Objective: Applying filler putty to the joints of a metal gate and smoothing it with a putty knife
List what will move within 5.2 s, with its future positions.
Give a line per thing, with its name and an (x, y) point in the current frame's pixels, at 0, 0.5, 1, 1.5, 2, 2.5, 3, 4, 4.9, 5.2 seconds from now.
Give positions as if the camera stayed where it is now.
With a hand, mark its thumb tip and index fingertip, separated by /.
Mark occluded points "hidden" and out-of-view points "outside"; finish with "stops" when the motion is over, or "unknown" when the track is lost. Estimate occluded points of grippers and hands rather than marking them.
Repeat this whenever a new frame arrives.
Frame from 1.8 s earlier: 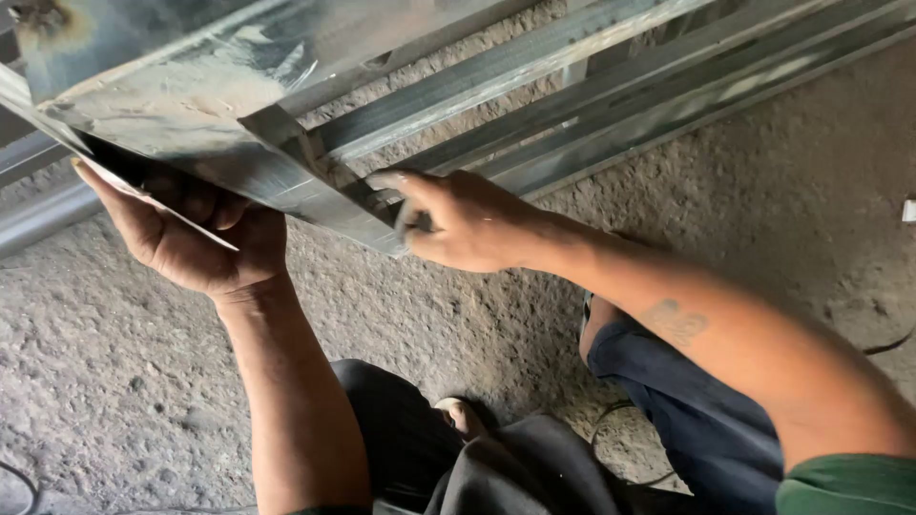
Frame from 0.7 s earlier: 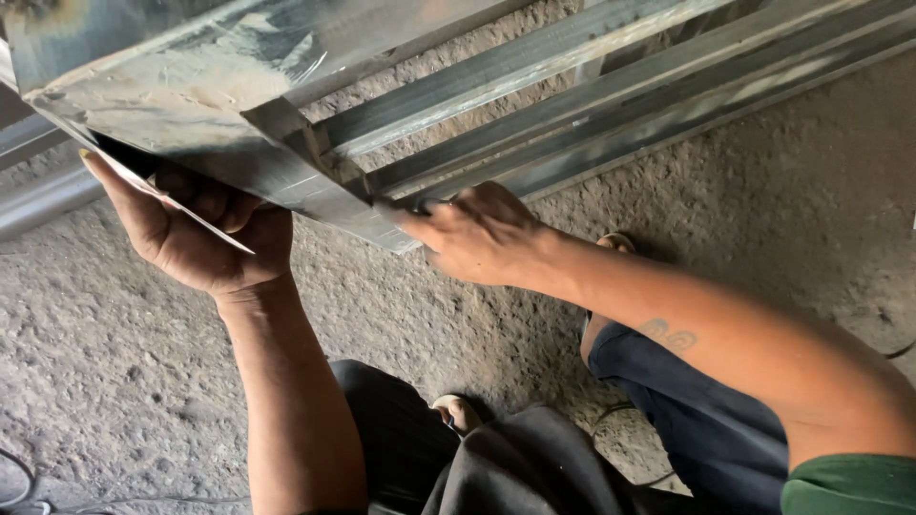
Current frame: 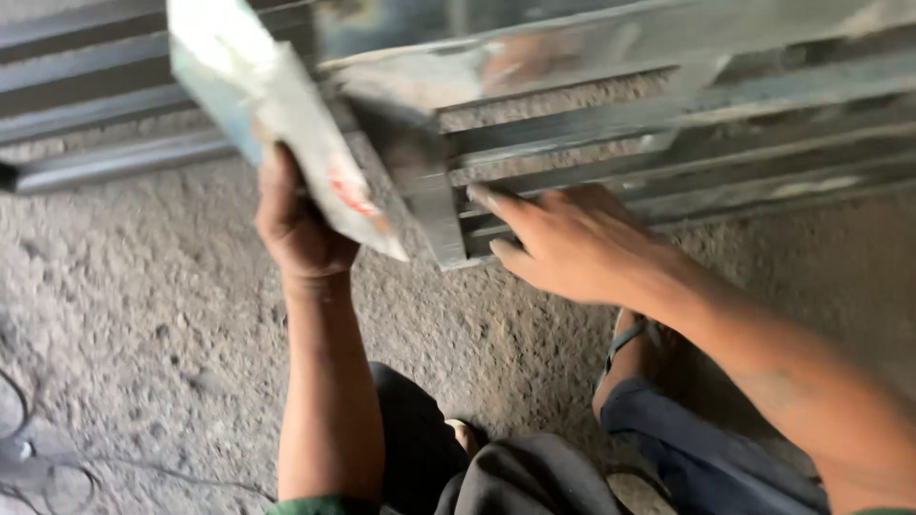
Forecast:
pair of flat metal putty scrapers: (283, 117) (317, 129) (263, 136) (269, 167) (282, 169) (277, 185) (285, 198) (295, 191) (252, 142) (231, 140)
left hand: (265, 146)/(292, 124) (315, 157)/(302, 115) (258, 157)/(282, 112) (259, 155)/(291, 199) (279, 153)/(297, 192) (256, 164)/(291, 193) (272, 168)/(291, 190) (282, 164)/(297, 193) (237, 152)/(266, 104) (228, 161)/(265, 162)
right hand: (501, 242)/(474, 189) (469, 210)/(374, 187) (518, 288)/(484, 251) (475, 257)/(468, 223) (476, 265)/(465, 227) (512, 275)/(481, 255) (477, 287)/(472, 252) (497, 290)/(472, 254) (499, 253)/(482, 197) (501, 230)/(483, 169)

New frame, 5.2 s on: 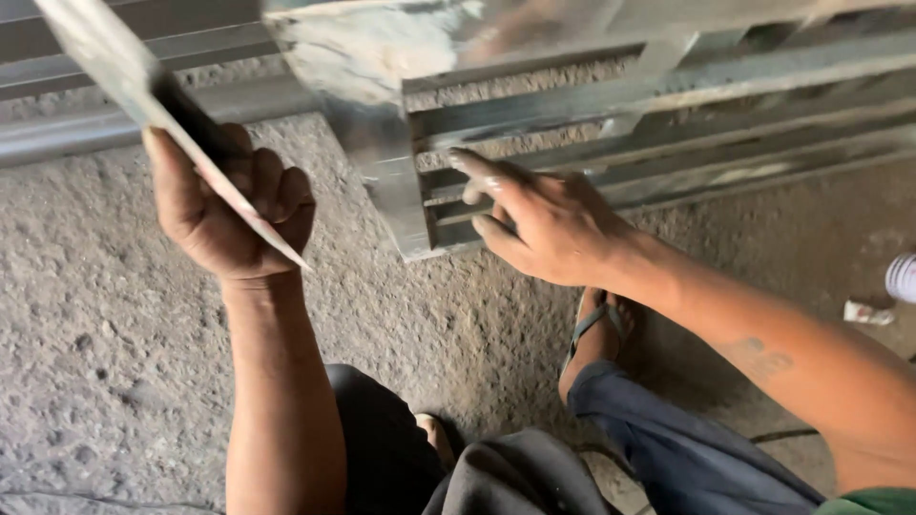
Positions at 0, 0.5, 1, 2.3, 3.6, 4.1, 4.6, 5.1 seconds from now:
pair of flat metal putty scrapers: (165, 112) (179, 107) (213, 77) (69, 109) (77, 102) (128, 88) (123, 95) (68, 99)
left hand: (162, 137)/(209, 139) (168, 122)/(220, 96) (203, 109)/(211, 48) outside/(110, 111) (28, 113)/(114, 95) (103, 99)/(152, 79) (117, 131)/(141, 74) (37, 114)/(94, 92)
right hand: (475, 215)/(458, 149) (463, 223)/(452, 123) (395, 201)/(297, 167) outside outside outside/(177, 26) (298, 92)/(174, 165) outside

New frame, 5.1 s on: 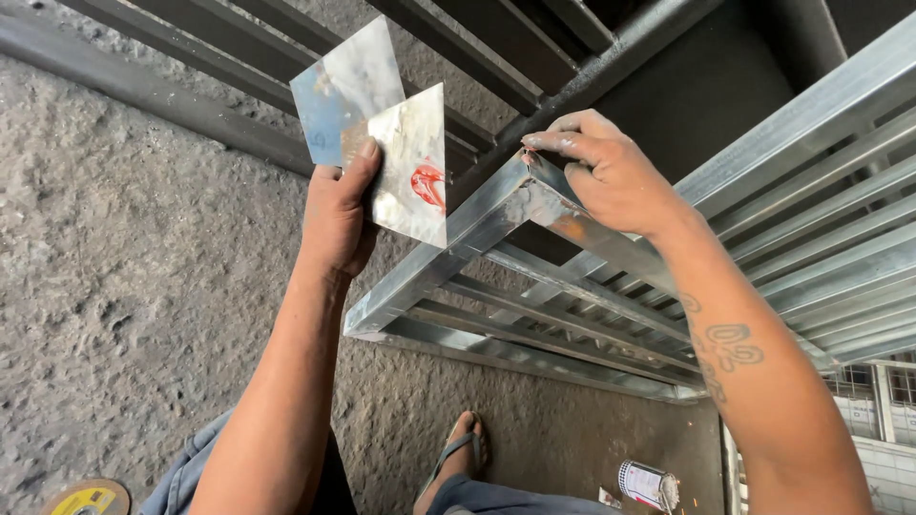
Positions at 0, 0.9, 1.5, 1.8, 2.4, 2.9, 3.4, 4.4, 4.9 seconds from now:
pair of flat metal putty scrapers: (379, 132) (381, 133) (402, 145) (383, 134) (381, 139) (386, 141) (380, 137) (366, 133) (382, 141)
left hand: (378, 131)/(377, 133) (380, 132)/(379, 138) (405, 145)/(403, 143) (380, 146)/(385, 137) (380, 126)/(374, 146) (387, 132)/(381, 148) (377, 139)/(372, 161) (362, 145)/(364, 138) (377, 152)/(381, 142)
right hand: (576, 167)/(526, 141) (585, 156)/(525, 142) (510, 199)/(445, 184) (543, 191)/(466, 193) (582, 167)/(526, 153) (591, 163)/(540, 147) (580, 158)/(535, 142) (597, 137)/(530, 138) (550, 162)/(515, 188)

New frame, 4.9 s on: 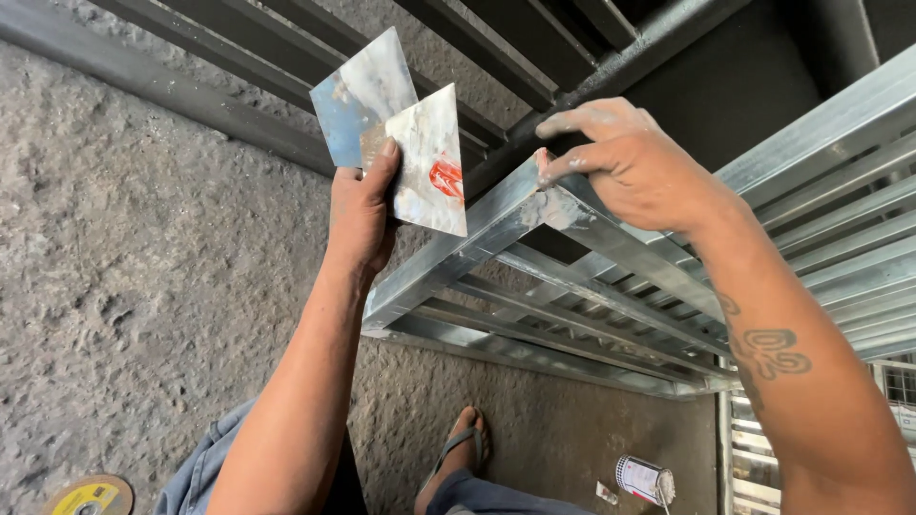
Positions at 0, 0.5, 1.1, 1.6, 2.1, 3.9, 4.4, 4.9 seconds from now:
pair of flat metal putty scrapers: (395, 132) (389, 125) (376, 128) (391, 134) (389, 131) hidden (380, 232) (389, 232)
left hand: (390, 143)/(394, 132) (381, 138)/(381, 137) (372, 139)/(371, 132) (386, 144)/(387, 129) (386, 141)/(385, 133) unknown
right hand: (571, 159)/(533, 185) (629, 166)/(566, 167) (602, 160)/(546, 153) (590, 133)/(528, 144) (608, 158)/(550, 180) (401, 359)/(392, 324) (393, 352)/(388, 321) (409, 331)/(422, 302)

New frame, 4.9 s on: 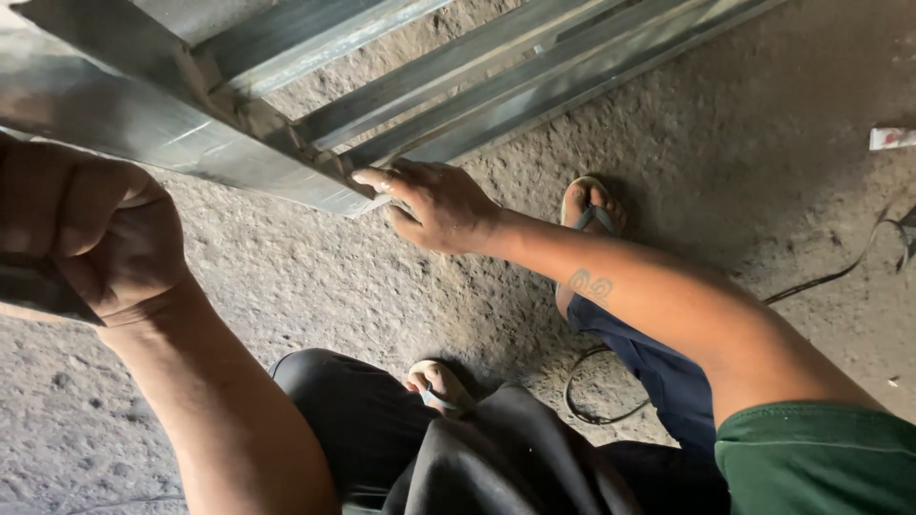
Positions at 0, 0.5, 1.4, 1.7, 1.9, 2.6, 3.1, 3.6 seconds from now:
pair of flat metal putty scrapers: (36, 289) (10, 285) outside outside outside outside outside outside
right hand: (388, 204)/(359, 170) (404, 198)/(357, 186) (367, 186)/(330, 155) (373, 178)/(354, 148) (363, 195)/(314, 149) (410, 174)/(345, 166) (400, 172)/(344, 178) (408, 193)/(358, 184)

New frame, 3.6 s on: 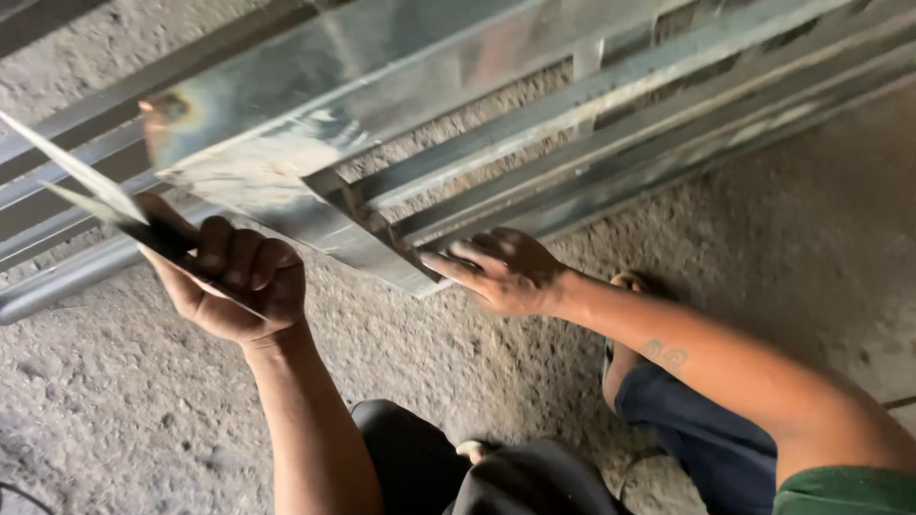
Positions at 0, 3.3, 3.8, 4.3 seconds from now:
right hand: (465, 279)/(428, 269) (773, 393)/(818, 282) outside outside

